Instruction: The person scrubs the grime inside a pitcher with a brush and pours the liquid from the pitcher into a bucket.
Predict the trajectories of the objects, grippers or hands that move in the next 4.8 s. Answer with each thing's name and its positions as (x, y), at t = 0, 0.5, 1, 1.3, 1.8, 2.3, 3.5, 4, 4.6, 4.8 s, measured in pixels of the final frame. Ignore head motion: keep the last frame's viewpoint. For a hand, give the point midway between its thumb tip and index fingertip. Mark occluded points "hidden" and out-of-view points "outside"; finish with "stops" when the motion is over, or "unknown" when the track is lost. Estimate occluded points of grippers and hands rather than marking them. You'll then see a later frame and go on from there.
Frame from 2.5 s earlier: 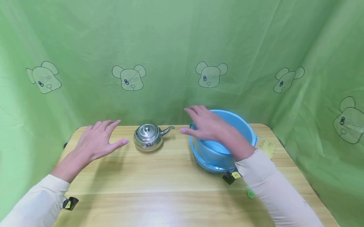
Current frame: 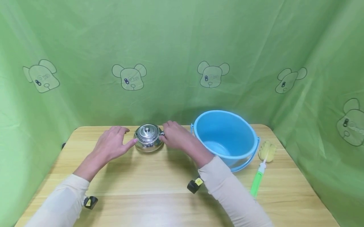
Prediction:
left hand: (142, 134) (144, 134) (145, 134) (146, 134) (146, 135) (146, 137) (146, 137) (147, 139) (147, 142) (147, 142)

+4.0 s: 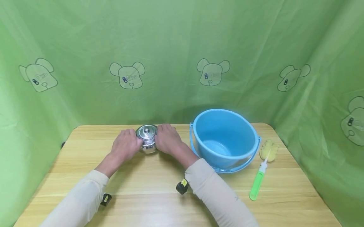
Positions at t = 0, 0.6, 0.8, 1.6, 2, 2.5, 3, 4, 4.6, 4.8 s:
stainless steel teapot: (148, 141) (148, 143) (148, 144) (150, 148) (151, 150) (151, 153) (153, 156) (155, 160) (155, 162) (156, 163)
round steel teapot lid with knob: (147, 132) (148, 134) (148, 135) (149, 139) (150, 141) (151, 144) (151, 147) (154, 150) (155, 153) (155, 153)
left hand: (146, 139) (146, 141) (146, 142) (148, 146) (149, 148) (149, 151) (150, 154) (152, 158) (152, 160) (153, 161)
right hand: (167, 131) (168, 133) (168, 134) (170, 139) (170, 141) (171, 145) (172, 147) (174, 151) (175, 153) (176, 154)

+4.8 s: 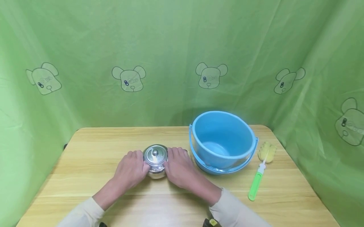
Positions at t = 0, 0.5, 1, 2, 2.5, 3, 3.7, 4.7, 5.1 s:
stainless steel teapot: (156, 163) (157, 165) (158, 166) (159, 169) (160, 171) (160, 172) stops
round steel teapot lid with knob: (155, 154) (156, 156) (157, 157) (159, 160) (160, 162) (160, 163) stops
left hand: (153, 161) (153, 163) (154, 165) (154, 168) (155, 169) (155, 171) stops
right hand: (176, 155) (176, 156) (177, 157) (179, 161) (180, 162) (180, 163) (181, 165) (181, 165) (180, 162)

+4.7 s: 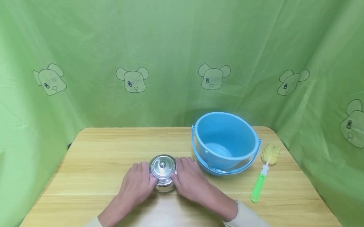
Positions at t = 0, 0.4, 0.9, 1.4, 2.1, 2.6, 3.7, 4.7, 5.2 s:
right hand: (183, 165) (182, 162) (179, 161) (174, 162) (170, 162) (169, 162) (172, 163) stops

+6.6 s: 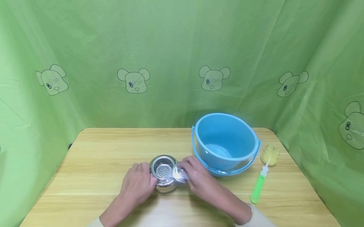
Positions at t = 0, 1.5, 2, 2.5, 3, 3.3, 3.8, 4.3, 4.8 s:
round steel teapot lid with knob: (181, 172) (191, 180) (192, 182) (193, 183) (193, 182) (193, 181) stops
right hand: (189, 168) (199, 175) (200, 178) (201, 178) (201, 178) (201, 177) (199, 176) stops

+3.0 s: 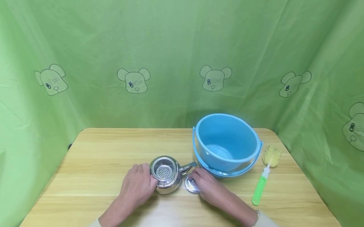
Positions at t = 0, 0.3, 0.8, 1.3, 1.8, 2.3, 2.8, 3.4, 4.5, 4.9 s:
right hand: (202, 179) (202, 178) (200, 177) (200, 176) (199, 176) (196, 177) (193, 176) (189, 171) (176, 161) (174, 160)

